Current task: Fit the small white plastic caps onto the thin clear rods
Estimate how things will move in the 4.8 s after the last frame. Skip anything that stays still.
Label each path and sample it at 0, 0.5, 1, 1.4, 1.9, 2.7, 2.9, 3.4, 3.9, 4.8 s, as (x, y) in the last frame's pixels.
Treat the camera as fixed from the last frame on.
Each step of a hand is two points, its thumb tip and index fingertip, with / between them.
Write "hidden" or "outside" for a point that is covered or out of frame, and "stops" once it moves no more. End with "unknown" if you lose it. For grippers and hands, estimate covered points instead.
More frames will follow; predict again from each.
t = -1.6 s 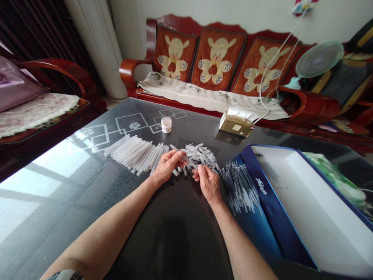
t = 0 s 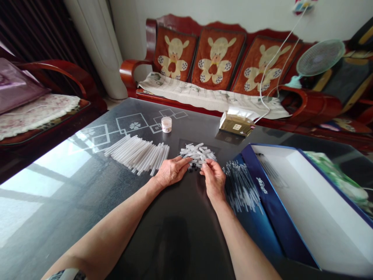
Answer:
translucent pen barrel: (190, 161) (191, 164) (191, 167) (192, 168) (192, 164) (193, 168) (192, 170) (193, 171) (196, 171) (283, 174)
small white plastic cap: (205, 163) (199, 164) (195, 167) (196, 168) (199, 164) (199, 168) (197, 170) (197, 172) (201, 173) hidden
left hand: (189, 165)/(192, 159) (190, 168)/(191, 164) (189, 168)/(187, 170) (191, 169)/(187, 171) (190, 165)/(189, 165) (189, 169)/(190, 168) (190, 170)/(186, 174) (190, 172)/(185, 174) (191, 172)/(188, 172) (174, 151)/(177, 147)
right hand: (205, 163)/(205, 160) (201, 164)/(202, 162) (198, 166)/(198, 164) (198, 167)/(198, 166) (199, 167)/(199, 160) (199, 171)/(195, 166) (198, 172)/(194, 168) (197, 171)/(194, 169) (196, 175)/(194, 168) (293, 182)/(289, 181)

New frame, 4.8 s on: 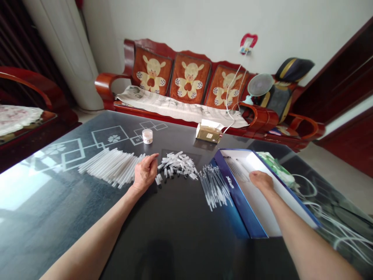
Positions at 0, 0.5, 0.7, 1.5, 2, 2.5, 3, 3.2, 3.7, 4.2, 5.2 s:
translucent pen barrel: hidden hidden hidden (150, 158) (160, 169) hidden hidden hidden (186, 176) (188, 174) (170, 167)
thin pen refill rod: hidden hidden hidden hidden hidden (207, 198) (200, 180) (212, 174) (200, 174) (191, 174) hidden
left hand: (156, 161)/(158, 156) (145, 163)/(146, 164) (149, 169)/(148, 171) (151, 168)/(154, 167) (164, 172)/(162, 172) (185, 184)/(184, 180) (184, 180)/(184, 176) (182, 180)/(187, 173) (185, 180)/(186, 174) (188, 178)/(186, 175) (180, 168)/(185, 162)
right hand: (252, 176)/(250, 176) (246, 167)/(244, 166) (223, 164)/(219, 162) (177, 188)/(171, 185) (198, 181)/(200, 178) (204, 177)/(204, 180) (199, 176)/(199, 169) (202, 173)/(198, 170) (196, 175)/(197, 173) (194, 176)/(191, 174) (191, 171)/(186, 168)

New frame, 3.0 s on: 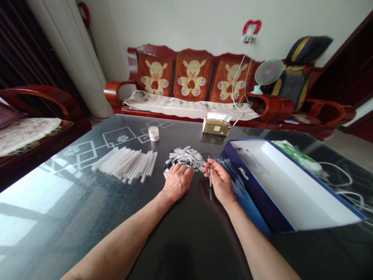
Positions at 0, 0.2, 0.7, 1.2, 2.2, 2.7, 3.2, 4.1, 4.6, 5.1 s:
translucent pen barrel: hidden hidden (195, 169) (197, 167) (178, 161) (174, 162) (175, 161) (191, 161) stops
thin pen refill rod: (210, 172) (223, 165) (210, 166) (200, 166) hidden hidden hidden hidden hidden hidden
left hand: (194, 173)/(193, 170) (191, 173)/(196, 167) (194, 173)/(194, 167) (197, 170)/(195, 169) (188, 161)/(193, 155) (188, 161)/(190, 155) (188, 161)/(188, 159) (191, 164)/(191, 160) (190, 162)/(190, 162) (191, 163)/(193, 164)
right hand: (209, 167)/(208, 160) (212, 164)/(207, 162) (205, 166)/(206, 165) (203, 168)/(200, 166) (199, 163)/(194, 160) (195, 170)/(194, 168) (195, 166)/(193, 166) (194, 161)/(194, 158) (193, 162)/(192, 158) (197, 162)/(194, 164)

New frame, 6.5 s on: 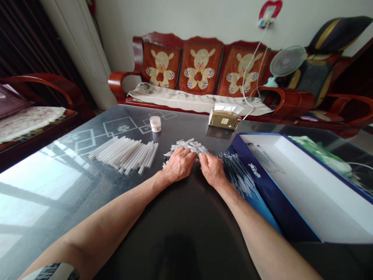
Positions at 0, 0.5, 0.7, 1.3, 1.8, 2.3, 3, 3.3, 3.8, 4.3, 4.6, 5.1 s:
translucent pen barrel: (197, 156) (197, 156) (197, 154) (196, 155) (195, 139) (169, 138) (176, 142) (181, 143) (173, 151) (174, 153) (175, 154) (192, 152)
left hand: (196, 158)/(195, 158) (196, 159)/(196, 159) (195, 157)/(195, 158) (195, 159)/(195, 160) (189, 144)/(189, 144) (172, 136)/(173, 133) (177, 142)/(178, 143) (183, 147)/(182, 146) (183, 148)/(183, 149) (187, 151)/(186, 152) (189, 153)/(188, 152) (193, 156)/(193, 154)
right hand: (201, 154)/(201, 163) (201, 154)/(202, 166) (200, 156)/(199, 158) (199, 155)/(199, 166) (211, 146)/(205, 153) (193, 159)/(189, 157) (205, 159)/(201, 159) (202, 163)/(202, 163) (202, 160)/(201, 159) (197, 164)/(197, 160) (200, 158)/(198, 158) (202, 150)/(204, 149)

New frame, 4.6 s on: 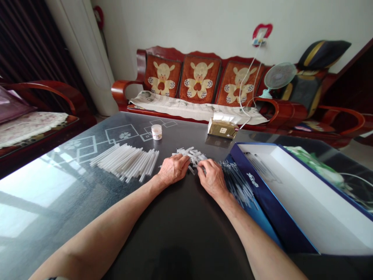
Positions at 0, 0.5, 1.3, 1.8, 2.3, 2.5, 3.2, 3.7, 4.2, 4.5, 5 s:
translucent pen barrel: (176, 163) (192, 161) (193, 161) (194, 163) (196, 165) (196, 166) (201, 163) (279, 161) (268, 166) (263, 165) hidden
left hand: (190, 161)/(188, 160) (193, 165)/(193, 163) (191, 166)/(191, 165) (190, 166)/(191, 167) (190, 166)/(194, 165) (192, 167)/(195, 166) (193, 168)/(203, 159) (187, 161)/(194, 150) (181, 156)/(184, 152) (168, 151)/(171, 148) (154, 156)/(154, 157)
right hand: (200, 167)/(198, 167) (202, 159)/(203, 158) (200, 162)/(198, 160) (200, 162)/(197, 162) (198, 163)/(197, 164) (199, 165)/(198, 166) (200, 168)/(198, 167) (290, 166)/(288, 171) (273, 169)/(270, 168) (272, 164)/(270, 166) (209, 166)/(203, 164)

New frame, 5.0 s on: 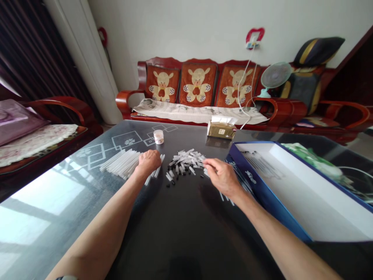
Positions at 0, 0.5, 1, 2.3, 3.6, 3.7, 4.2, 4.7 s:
translucent pen barrel: (159, 166) (166, 167) (168, 162) (179, 158) (176, 164) (176, 164) (176, 164) (179, 162)
thin pen refill rod: hidden hidden hidden hidden (206, 157) (205, 157) (194, 160) hidden
left hand: (157, 159)/(157, 160) (167, 162)/(163, 164) (167, 161)/(165, 162) (182, 161)/(186, 158) (191, 164)/(191, 161) (191, 163)/(190, 161) (188, 162)/(187, 165) (189, 164)/(193, 157)
right hand: (207, 165)/(201, 164) (194, 175)/(188, 174) (194, 175)/(187, 174) (221, 176)/(221, 179) (206, 155)/(201, 156) (202, 156)/(200, 156) (200, 156)/(200, 155) (199, 155)/(197, 157)

